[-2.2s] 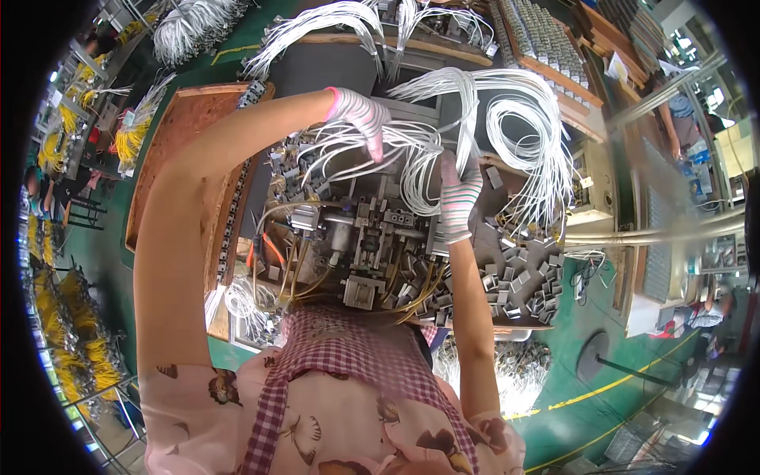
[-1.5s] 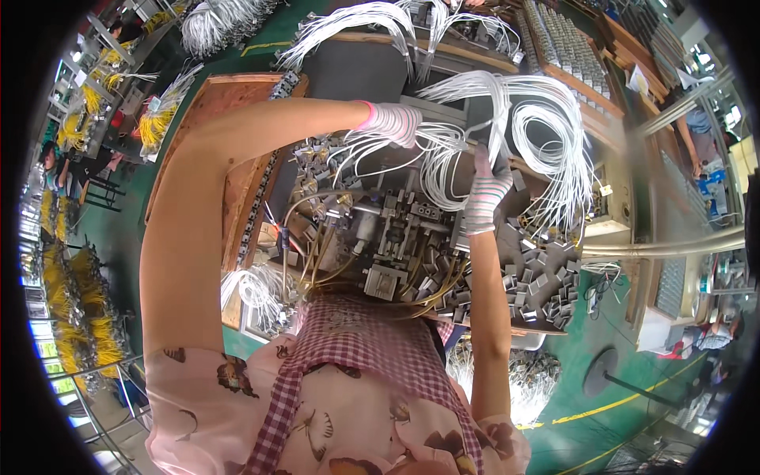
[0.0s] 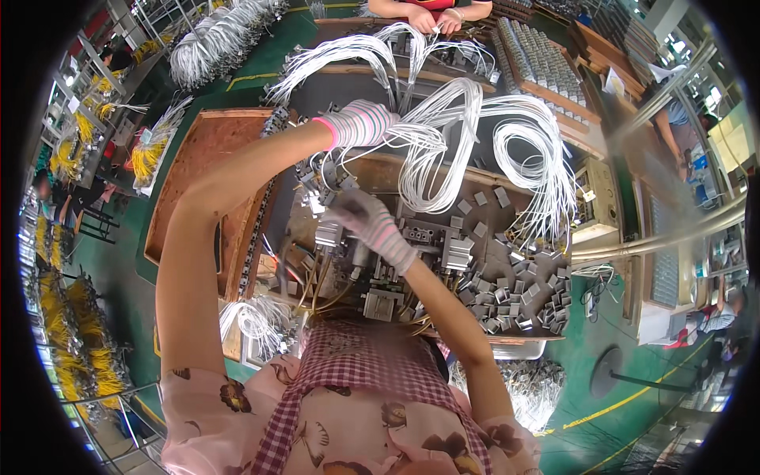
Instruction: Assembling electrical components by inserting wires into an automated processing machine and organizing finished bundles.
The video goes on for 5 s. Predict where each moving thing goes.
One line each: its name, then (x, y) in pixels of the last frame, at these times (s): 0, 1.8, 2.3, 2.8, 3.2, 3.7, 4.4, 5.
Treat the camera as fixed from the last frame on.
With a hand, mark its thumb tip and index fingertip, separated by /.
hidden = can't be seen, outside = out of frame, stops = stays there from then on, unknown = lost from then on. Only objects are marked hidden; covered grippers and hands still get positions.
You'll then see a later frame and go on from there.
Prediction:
white wire bundle with metal connectors: (430, 145) (447, 219) (395, 125) (499, 291) (305, 327) (131, 447) (172, 379) (218, 323)
left hand: (400, 134)/(398, 129) (344, 161)/(353, 145) (258, 147)/(271, 105) (383, 387)/(378, 320) (287, 388)/(234, 320) outside/(121, 440) (187, 381)/(185, 376) (234, 296)/(227, 285)
right hand: (338, 211)/(347, 206) (413, 264)/(388, 252) (300, 198)/(312, 152) (468, 340)/(454, 290) (197, 453)/(184, 373) (178, 473)/(116, 440) (344, 307)/(335, 256) (487, 210)/(488, 197)

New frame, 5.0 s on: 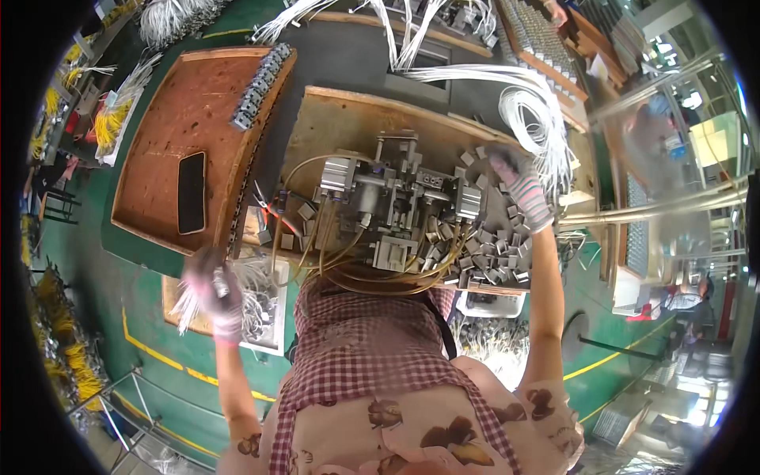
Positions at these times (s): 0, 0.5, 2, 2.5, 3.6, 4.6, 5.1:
coiled white wire bundle: (534, 121) (534, 121) (566, 136) (549, 115) (555, 63) (508, 102) (533, 101)
looped white wire bundle: hidden hidden (565, 157) (537, 143) (511, 109) (470, 136) (466, 129)
left hand: (221, 263)/(213, 249) (271, 238)/(254, 208) (269, 168)/(269, 156) (317, 144)/(323, 128) (402, 119)/(409, 85) (431, 78)/(432, 63) (524, 143)/(510, 130)
right hand: (495, 161)/(494, 149) (508, 195)/(506, 186) (534, 139)/(547, 134) (550, 135)/(570, 121) (543, 103)/(546, 58) (508, 111)/(521, 97) (525, 112)/(519, 104)

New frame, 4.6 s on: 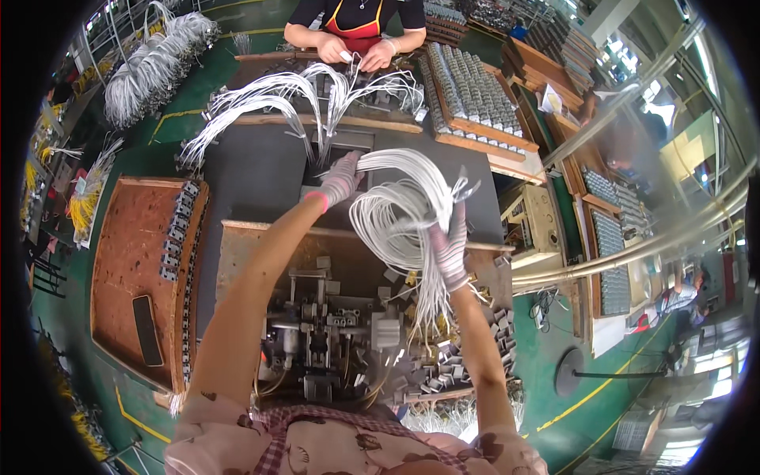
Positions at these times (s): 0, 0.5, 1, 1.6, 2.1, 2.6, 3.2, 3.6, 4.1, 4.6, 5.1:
coiled white wire bundle: (410, 220) (422, 242) (475, 211) (431, 247) stops
looped white wire bundle: (401, 228) (391, 229) (361, 259) (407, 224) (427, 219) hidden hidden hidden hidden hidden hidden
smartphone in orange case: (147, 330) (147, 330) (147, 330) (147, 330) (147, 330) (132, 345) (276, 335) (298, 333) stops
left hand: (349, 174)/(348, 155) (446, 248)/(433, 230) (397, 283)/(394, 266) (435, 279)/(420, 246) (164, 346)/(128, 335) (162, 354)/(134, 341) (298, 374)/(278, 312) (284, 353)/(290, 321) (267, 334)/(298, 323) (272, 336)/(299, 322) unknown
right hand: (422, 217)/(441, 189) (444, 211)/(437, 200) (479, 174)/(486, 165) (419, 318)/(427, 293) (431, 302)/(449, 277) (448, 304)/(466, 280) (292, 345)/(285, 276) (328, 326)/(306, 283) (330, 323)/(311, 291) (328, 322)/(313, 297) (328, 325)/(316, 302)

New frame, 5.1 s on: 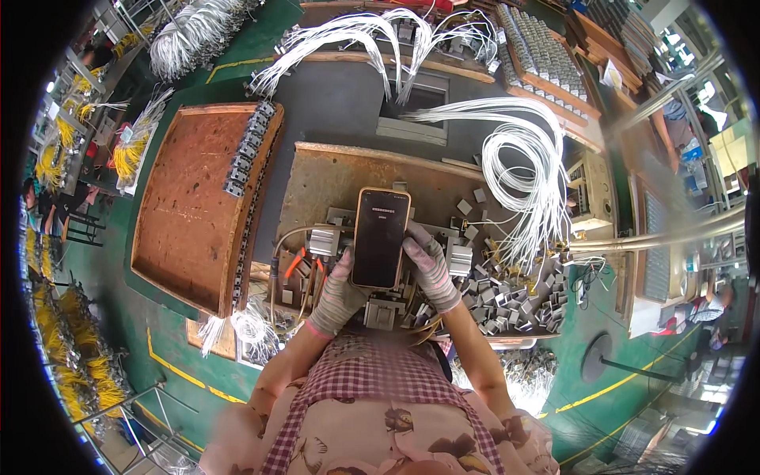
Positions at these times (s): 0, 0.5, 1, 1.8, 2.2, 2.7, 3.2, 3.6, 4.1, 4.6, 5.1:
right hand: (407, 242)/(394, 221) (405, 254)/(401, 229) (394, 277)/(401, 248) (388, 298)/(385, 281) stops

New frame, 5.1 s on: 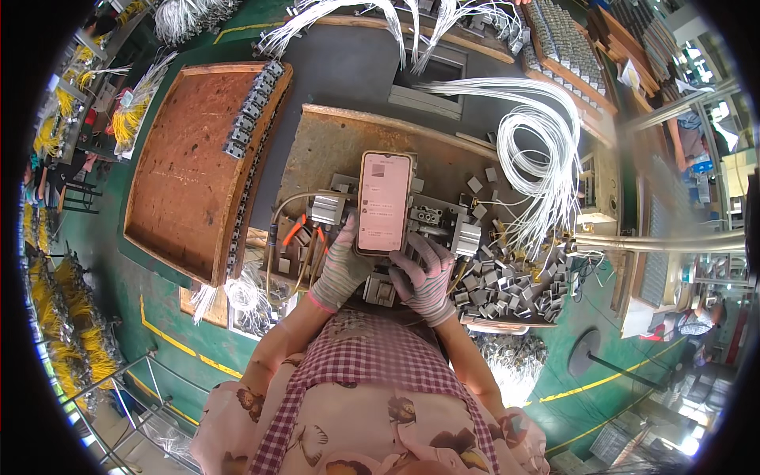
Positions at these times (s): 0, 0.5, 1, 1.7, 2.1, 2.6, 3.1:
right hand: (394, 272)/(395, 253) (394, 271)/(396, 256) (395, 271)/(395, 252) (379, 281)/(377, 262) (377, 277)/(374, 259) (379, 278)/(375, 262) (371, 277)/(365, 260)

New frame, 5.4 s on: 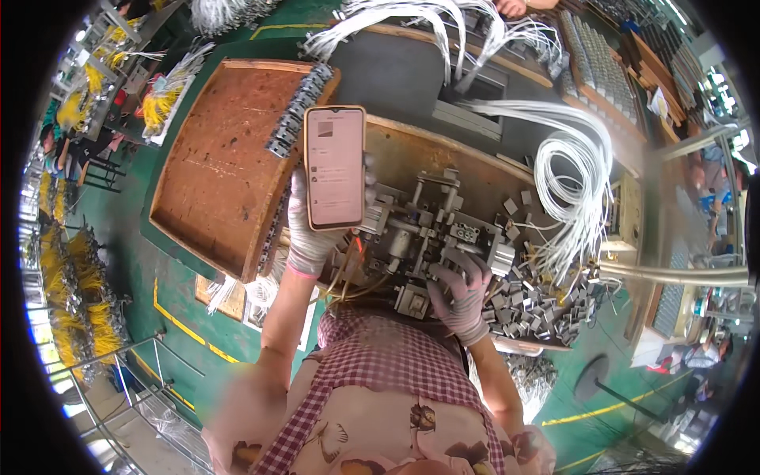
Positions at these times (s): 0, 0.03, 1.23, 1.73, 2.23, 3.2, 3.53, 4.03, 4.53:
coiled white wire bundle: (578, 176) (578, 176) (578, 176) (578, 176) (578, 176) (578, 176) (570, 180) (578, 180) (596, 182)
smartphone in orange case: (335, 167) (349, 176) (454, 219) (464, 218) (366, 167) (367, 189) (355, 194) stops
left hand: (289, 170)/(352, 148) (298, 173)/(361, 151) (378, 203)/(427, 200) (368, 203)/(420, 197) (279, 171)/(288, 146) (308, 168)/(325, 164) (293, 167)/(286, 152) (505, 195)/(512, 175) (552, 185)/(550, 188)
right hand: (433, 283)/(434, 268) (430, 283)/(431, 268) (404, 292)/(410, 264) (422, 287)/(428, 266) (559, 271)/(576, 263) (587, 235)/(601, 228) (570, 203)/(585, 201) (556, 201)/(578, 195) (514, 223)/(541, 202)

